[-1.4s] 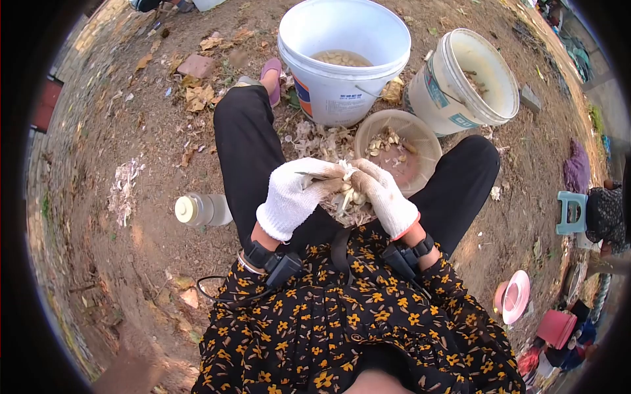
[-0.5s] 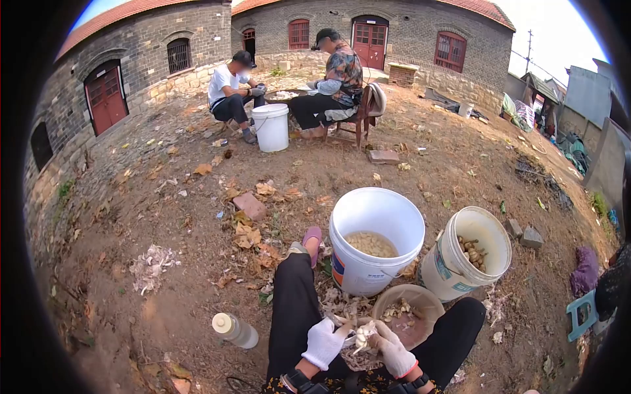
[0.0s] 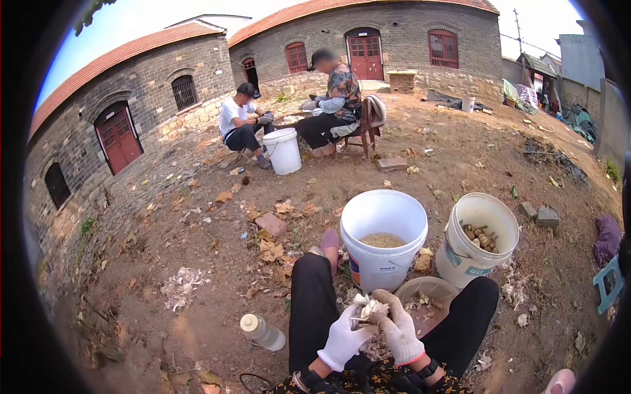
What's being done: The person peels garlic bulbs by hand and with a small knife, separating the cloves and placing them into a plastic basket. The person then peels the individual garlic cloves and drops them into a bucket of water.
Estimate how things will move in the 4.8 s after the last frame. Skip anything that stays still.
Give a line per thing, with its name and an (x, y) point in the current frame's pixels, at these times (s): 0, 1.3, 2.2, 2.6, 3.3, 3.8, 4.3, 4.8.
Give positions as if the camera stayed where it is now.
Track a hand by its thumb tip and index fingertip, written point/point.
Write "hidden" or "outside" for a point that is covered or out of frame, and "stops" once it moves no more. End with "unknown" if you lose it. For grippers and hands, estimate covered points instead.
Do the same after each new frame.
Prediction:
garlic bulb: (371, 308) (363, 288) (391, 314) (386, 313) (376, 299) (380, 307) (380, 293) (382, 297)
small metal knife: (357, 317) (347, 280) (379, 315) (373, 311) (364, 300) (370, 309) (368, 288) (368, 288)
left hand: (377, 327)/(367, 305) (362, 291)/(367, 289) (396, 320)/(392, 314) (390, 323)/(387, 316) (383, 306)/(372, 294) (387, 317)/(379, 302) (383, 300)/(383, 292) (381, 302)/(382, 295)
right hand: (378, 315)/(378, 295) (376, 275)/(368, 275) (409, 287)/(403, 282) (402, 293)/(396, 288) (402, 298)/(397, 292) (398, 300)/(394, 295) (394, 288)/(388, 291) (397, 291)/(389, 291)

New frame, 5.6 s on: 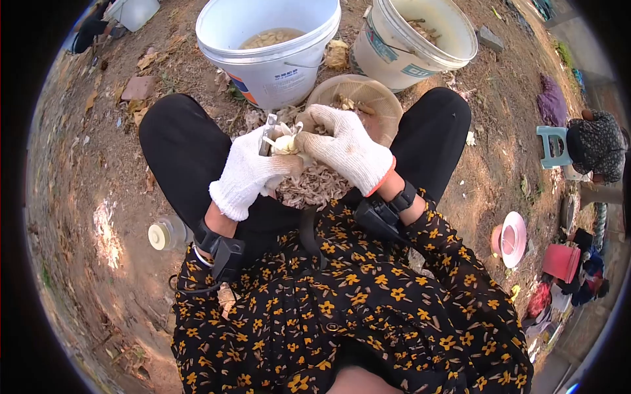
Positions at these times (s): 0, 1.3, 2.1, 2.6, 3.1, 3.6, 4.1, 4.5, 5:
garlic bulb: (285, 143) (289, 143) (284, 143) (285, 138) (280, 133) (266, 138) (265, 150) (279, 150) (275, 147)
small metal knife: (267, 136) (262, 135) (262, 138) (256, 134) (260, 132) (253, 134) (250, 144) stops
peeled garlic cloves: hidden hidden hidden (321, 131) (281, 3) hidden hidden hidden hidden
left hand: (298, 161)/(295, 140) (295, 167)/(287, 133) (290, 155)/(291, 140) (280, 149)/(285, 134) (295, 141)/(286, 118) (287, 147)/(278, 131) (281, 161)/(277, 144) (284, 162)/(283, 147) (284, 160)/(285, 146)
right hand: (299, 140)/(304, 135) (344, 115)/(327, 105) (306, 128)/(301, 130) (334, 109)/(312, 120) (281, 12)/outside (271, 139)/(273, 125) (276, 145)/(278, 137) (295, 123)/(282, 132) (284, 125)/(282, 122)

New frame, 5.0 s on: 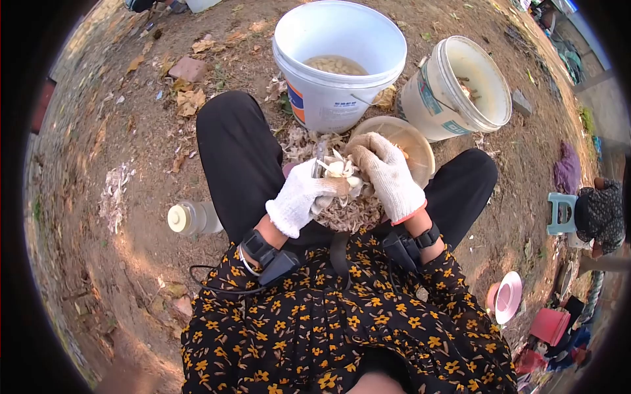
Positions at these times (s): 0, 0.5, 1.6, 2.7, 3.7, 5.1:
garlic bulb: (340, 169) (338, 156) (320, 160) (334, 163) (345, 179) (344, 196)
small metal knife: (319, 160) (320, 156) (306, 162) (311, 153) (326, 167) (333, 169)
left hand: (346, 183)/(348, 171) (338, 164)/(345, 161) (330, 161)/(329, 159) (325, 154)/(338, 161) (342, 172)/(345, 176) (341, 176)/(347, 182)
right hand: (355, 152)/(350, 149) (352, 170)/(356, 158) (342, 153)/(337, 157) (351, 160)/(348, 151) (368, 153)/(353, 161) (368, 169)/(352, 173)

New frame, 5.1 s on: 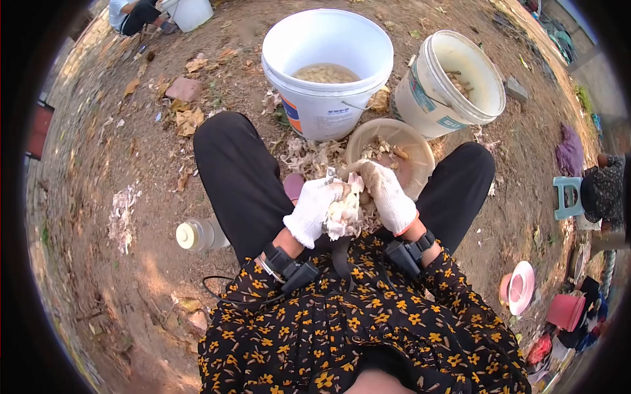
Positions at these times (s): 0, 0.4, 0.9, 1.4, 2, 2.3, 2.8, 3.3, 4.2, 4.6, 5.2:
garlic bulb: (343, 202) (338, 204) (346, 215) (346, 208) (345, 211) (354, 213) (362, 206) (352, 201) (344, 208) (349, 209) (352, 209)
small metal knife: (330, 177) (331, 184) (335, 188) (340, 181) (341, 185) (345, 200) (348, 211) (349, 212) (321, 187) (331, 195) (333, 198)
left hand: (339, 183)/(345, 189) (336, 179)/(346, 189) (349, 195)/(351, 204) (351, 187)/(357, 191) (353, 193)/(358, 201) (360, 207)/(357, 210) (361, 213)/(364, 200) (362, 211)/(354, 203) (338, 186)/(347, 191) (346, 199)/(353, 197) (348, 201)/(354, 198)
right hand: (363, 174)/(348, 179) (353, 191)/(347, 168) (360, 189)/(356, 191) (364, 173)/(359, 173) (355, 180)/(353, 178) (361, 189)/(356, 190) (368, 180)/(358, 181) (363, 193)/(359, 196) (378, 180)/(375, 177) (422, 149)/(377, 153) (383, 194)/(373, 157)

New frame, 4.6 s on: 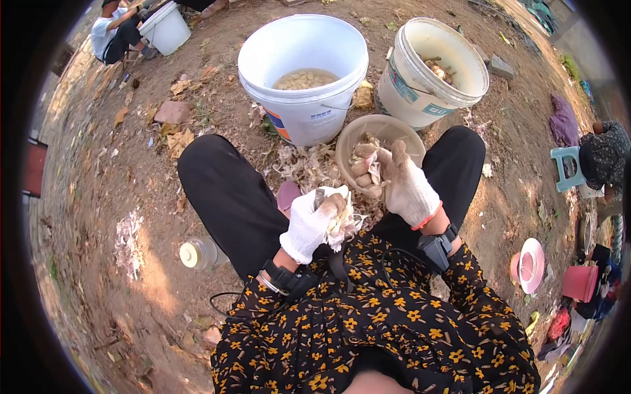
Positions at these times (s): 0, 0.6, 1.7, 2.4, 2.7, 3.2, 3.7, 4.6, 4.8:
garlic bulb: (339, 210) (342, 209) (322, 197) (330, 191) (316, 196) (300, 190) (293, 190) (297, 179) (298, 180)
small metal knife: (319, 198) (321, 201) (299, 199) (322, 188) (285, 179) (270, 179) (265, 179) (270, 173) (280, 177)
peeled garlic cloves: (373, 164) (365, 174) (346, 170) (339, 183) (341, 179) (347, 84) hidden hidden hidden
left hand: (334, 200)/(341, 198) (337, 202)/(343, 199) (317, 189)/(322, 186) (341, 190)/(331, 189) (308, 177)/(307, 172) (285, 169)/(293, 173) (279, 173)/(286, 173) (280, 170)/(289, 169) (290, 170)/(292, 163)
right hand: (404, 140)/(360, 150) (370, 191)/(356, 155) (354, 170)/(344, 150) (348, 168)/(327, 163) (361, 164)/(336, 157) (358, 100)/(337, 64) (328, 39)/(314, 26) (320, 128)/(300, 113) (303, 182)/(297, 165)

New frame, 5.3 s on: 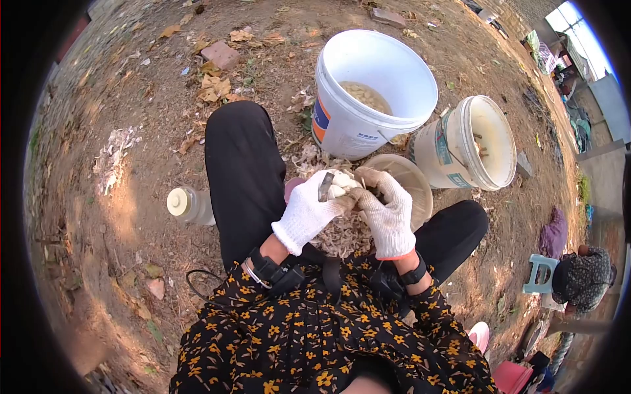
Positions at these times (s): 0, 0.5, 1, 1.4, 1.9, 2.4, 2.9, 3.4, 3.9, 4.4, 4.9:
garlic bulb: (341, 185) (340, 186) (338, 177) (341, 185) (339, 188) (345, 192) (345, 194) (322, 184) (343, 194) (377, 204) (381, 198)
small metal knife: (325, 186) (316, 177) (315, 175) (330, 188) (324, 189) (321, 186) (325, 189) (309, 192) (323, 185) (375, 208) (365, 197)
left hand: (351, 202)/(345, 177) (334, 187)/(346, 188) (336, 182)/(343, 177) (350, 200)/(350, 185) (346, 198)/(346, 184) (337, 203)/(354, 187) (346, 198)/(349, 188) (309, 175)/(323, 176) (342, 192)/(345, 183) (387, 214)/(386, 181) (384, 208)/(380, 181)
right hand: (357, 191)/(359, 176) (363, 181)/(359, 170) (368, 204)/(373, 179) (357, 185)/(355, 179) (363, 181)/(355, 179) (378, 177)/(361, 180) (376, 176)/(359, 180) (372, 192)/(361, 176) (379, 193)/(378, 169) (384, 180)/(374, 172) (394, 183)/(381, 169)

